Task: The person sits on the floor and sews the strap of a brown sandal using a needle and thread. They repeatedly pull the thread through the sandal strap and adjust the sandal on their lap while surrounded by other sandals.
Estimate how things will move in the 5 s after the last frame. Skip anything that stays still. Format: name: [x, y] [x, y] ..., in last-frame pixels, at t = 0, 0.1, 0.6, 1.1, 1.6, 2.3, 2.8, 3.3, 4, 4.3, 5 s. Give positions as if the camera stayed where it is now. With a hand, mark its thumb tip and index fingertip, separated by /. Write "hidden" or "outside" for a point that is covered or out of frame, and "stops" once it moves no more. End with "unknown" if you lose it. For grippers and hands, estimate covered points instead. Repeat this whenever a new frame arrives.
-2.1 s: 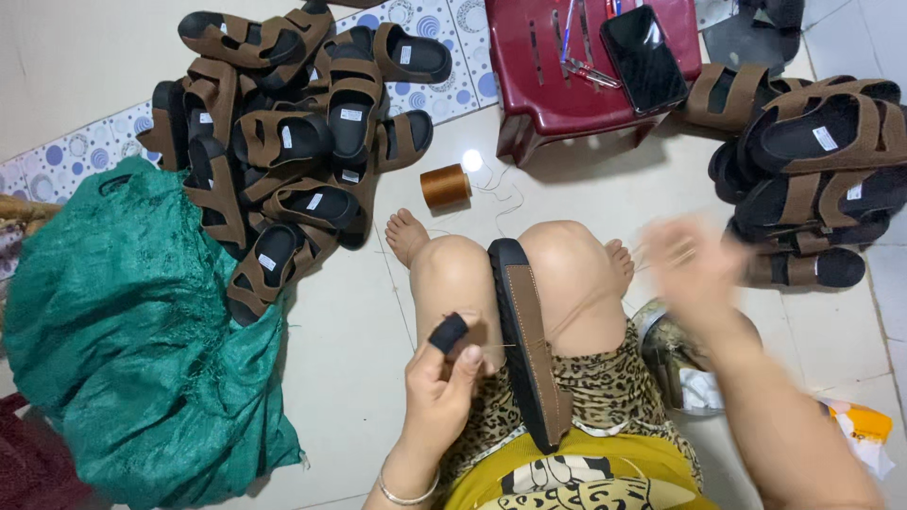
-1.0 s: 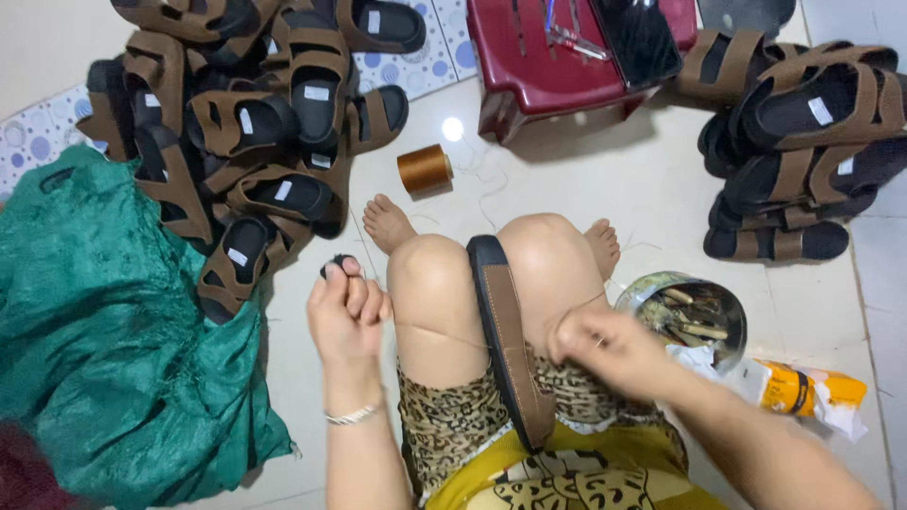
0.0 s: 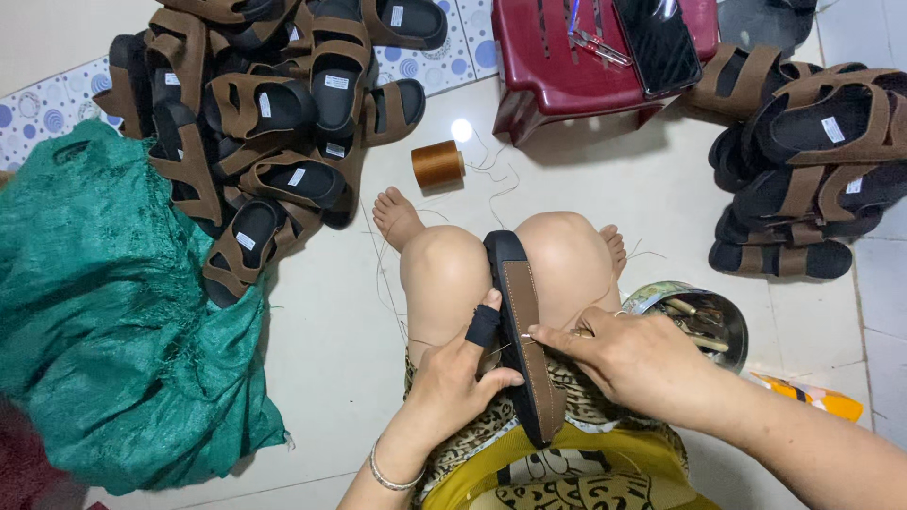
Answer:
sewing awl with wooden handle: [564, 334] [561, 335] [547, 338] [587, 338] [616, 343] [611, 355] [608, 334] [568, 349] [583, 357] [585, 309] [569, 338]
strand of brown thread: [516, 341] [516, 341] [498, 348] [534, 338] [552, 347] [546, 349] [527, 342] [526, 342] [476, 304] [467, 316] [515, 342]
left hand: [523, 376]/[492, 295] [524, 373]/[492, 297] [502, 372]/[487, 365] [493, 353]/[488, 347] [569, 389]/[507, 353] [549, 385]/[514, 379] [478, 362]/[459, 328] [496, 375]/[459, 406] [402, 240]/[389, 206] [345, 214]/[367, 204] [518, 371]/[495, 297]
right hand: [575, 355]/[534, 330] [582, 362]/[533, 328] [544, 348]/[525, 308] [605, 346]/[569, 317] [585, 355]/[595, 370] [573, 349]/[571, 359] [573, 340]/[567, 340] [569, 341]/[562, 329] [567, 365]/[561, 359] [568, 284]/[564, 319] [577, 355]/[539, 333]

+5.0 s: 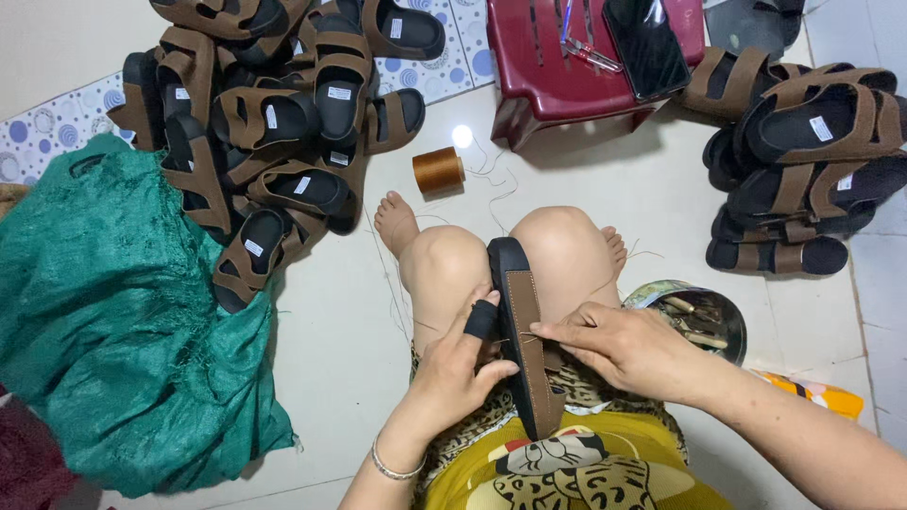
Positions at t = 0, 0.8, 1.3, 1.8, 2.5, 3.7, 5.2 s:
sewing awl with wooden handle: [564, 334] [557, 332] [543, 326] [555, 332] [602, 332] [636, 294] [562, 328]
strand of brown thread: [519, 339] [519, 339] [519, 339] [512, 350] [506, 332] [543, 336] [508, 330]
left hand: [516, 365]/[493, 296] [518, 369]/[494, 292] [520, 361]/[497, 290] [487, 368]/[495, 361] [428, 311]/[411, 300] [456, 330]/[472, 360] [514, 363]/[490, 280]
right hand: [572, 350]/[535, 330] [574, 342]/[532, 328] [543, 339]/[529, 325] [551, 348]/[543, 307] [574, 345]/[571, 345] [627, 290]/[609, 268] [571, 345]/[529, 325]

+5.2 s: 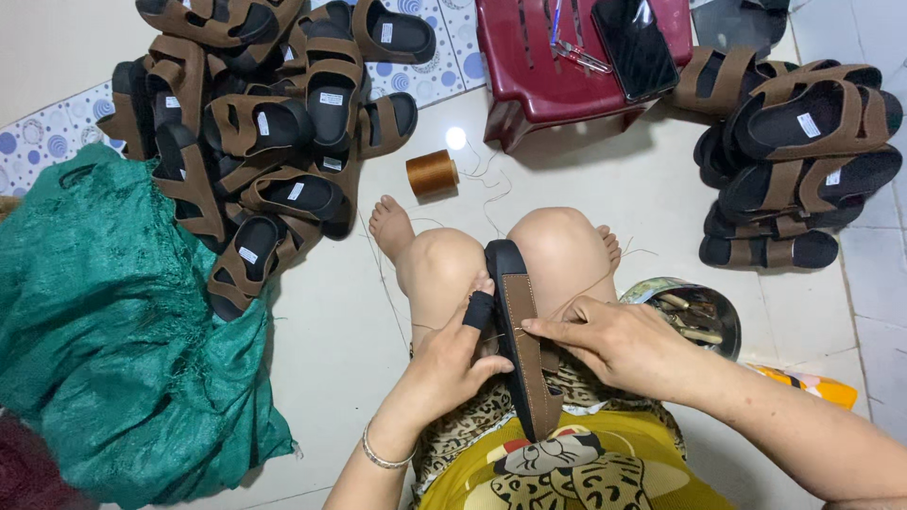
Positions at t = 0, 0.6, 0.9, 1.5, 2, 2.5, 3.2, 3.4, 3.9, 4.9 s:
sewing awl with wooden handle: [558, 329] [533, 321] [548, 323] [649, 323] [579, 332] [574, 322] [549, 327] [558, 322] [528, 312] [596, 326]
strand of brown thread: [513, 334] [513, 334] [500, 333] [542, 326] [526, 328] [526, 331] [503, 328] [503, 328] [503, 328] [512, 326]
left hand: [512, 364]/[486, 282] [514, 352]/[490, 281] [499, 351]/[492, 345] [473, 325]/[472, 302] [466, 328]/[461, 316] [458, 333]/[443, 336] [505, 357]/[467, 278] [516, 358]/[492, 271] [521, 352]/[488, 276] [447, 316]/[436, 312]
right hand: [568, 345]/[526, 326] [522, 330]/[519, 314] [541, 332]/[532, 296] [636, 330]/[600, 293] [551, 352]/[539, 329] [552, 339]/[537, 294] [561, 339]/[537, 328] [567, 335]/[539, 326] [526, 325]/[519, 307] [564, 341]/[552, 330]

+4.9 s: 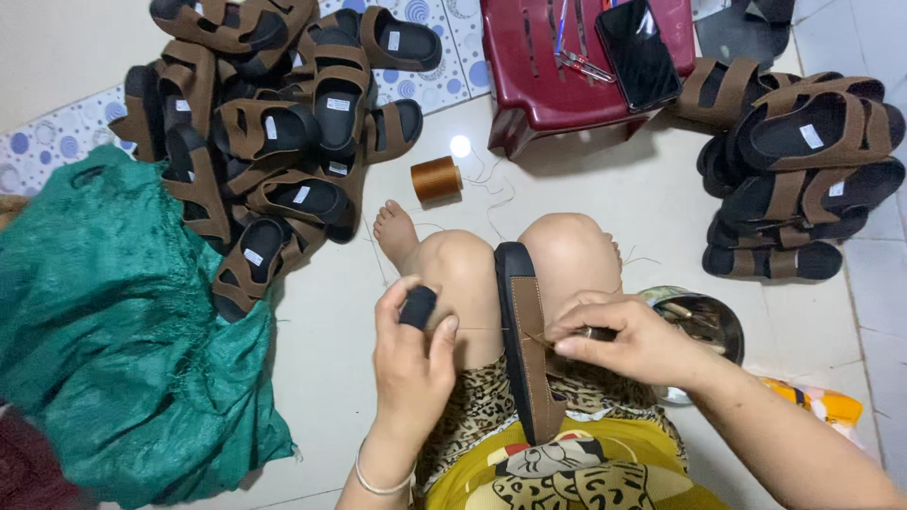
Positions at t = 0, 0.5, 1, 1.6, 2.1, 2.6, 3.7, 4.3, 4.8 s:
sewing awl with wooden handle: [594, 333] [585, 336] [729, 216] [570, 339] [622, 265] [556, 327] [546, 322] stops
strand of brown thread: [510, 331] [531, 349] [591, 302] [475, 301] [468, 312] [511, 331] [460, 328] [507, 338] [508, 335]
left hand: [446, 321]/[436, 317] [553, 385]/[533, 394] [464, 362]/[448, 379] [396, 231]/[427, 234] [322, 249]/[340, 260] [499, 352]/[474, 286] [340, 295]/[332, 308] [504, 363]/[498, 362] [485, 360]/[498, 357]
right hand: [562, 347]/[550, 336] [550, 339]/[540, 350] [691, 199]/[685, 201] [554, 330]/[546, 348] [584, 264]/[584, 253] [564, 345]/[528, 324] [546, 338]/[532, 305] stops

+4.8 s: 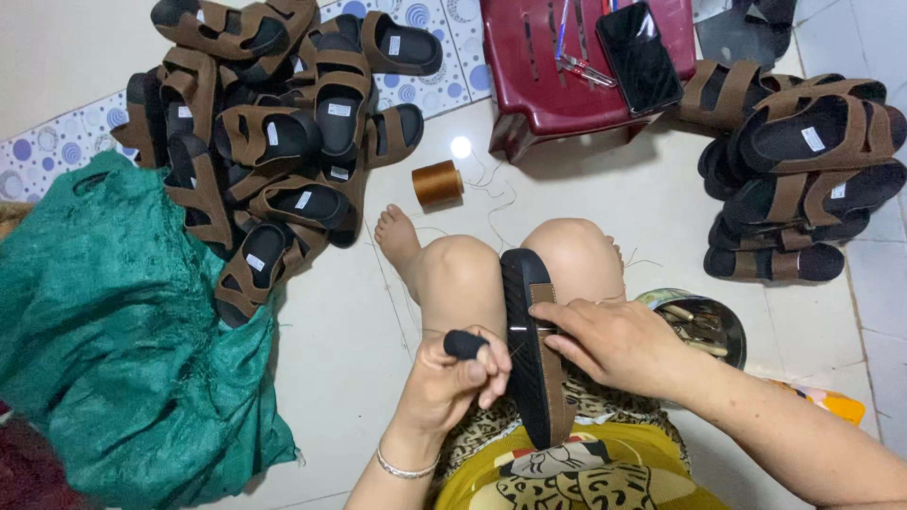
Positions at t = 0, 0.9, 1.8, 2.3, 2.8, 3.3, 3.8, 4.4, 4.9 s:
sewing awl with wooden handle: [547, 329] [606, 336] [571, 293] [570, 292] [560, 333] [640, 291] [593, 348] [632, 304] [573, 332]
strand of brown thread: [513, 344] [526, 333] [531, 324] [521, 316] [512, 324] [570, 318] [502, 287] [481, 328] [513, 337]
left hand: [491, 370]/[504, 366] [467, 348]/[458, 332] [551, 364]/[546, 385] [552, 342]/[534, 345] [488, 330]/[500, 313] [508, 351]/[531, 352] [448, 210]/[473, 218] [364, 277]/[340, 289] [523, 375]/[493, 284]
right hand: [551, 344]/[538, 311] [570, 348]/[571, 357] [552, 306]/[533, 307] [549, 308]/[541, 308] [538, 319]/[532, 317] [614, 292]/[610, 260] [553, 335]/[548, 366] [622, 314]/[598, 279] [577, 351]/[537, 330]

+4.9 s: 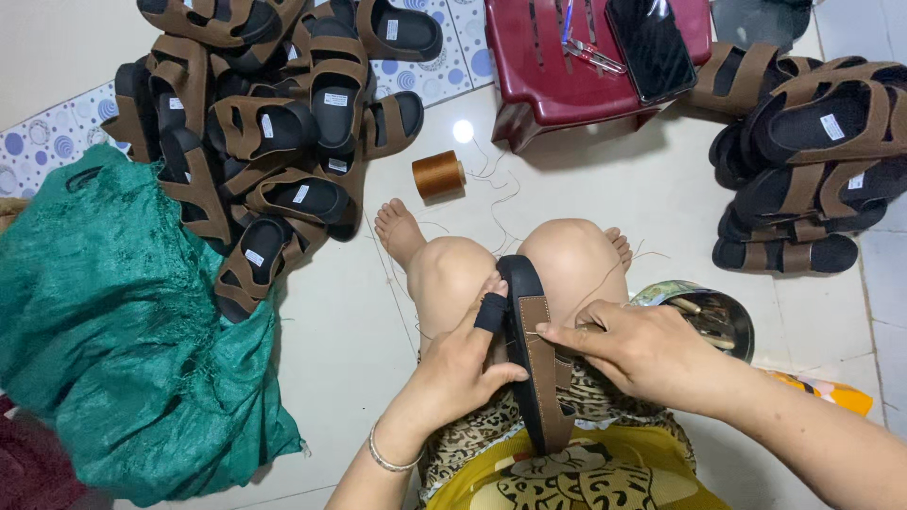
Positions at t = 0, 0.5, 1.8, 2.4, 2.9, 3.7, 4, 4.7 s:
sewing awl with wooden handle: [578, 331] [555, 323] [627, 316] [587, 340] [796, 201] [595, 318] [667, 277] [574, 316]
strand of brown thread: [522, 336] [522, 336] [550, 328] [518, 335] [612, 294] [490, 296] [494, 311] [521, 324]
left hand: [527, 375]/[497, 283] [532, 366]/[507, 282] [569, 379]/[562, 400] [550, 423]/[542, 424] [506, 381]/[494, 404] [399, 180]/[423, 186] [353, 248]/[338, 250] [528, 348]/[505, 274]
right hand: [582, 350]/[542, 330] [574, 333]/[540, 322] [585, 329]/[589, 338] [549, 347]/[530, 348] [754, 188]/[753, 174] [576, 282]/[577, 317] [641, 282]/[624, 239] [602, 346]/[544, 312]

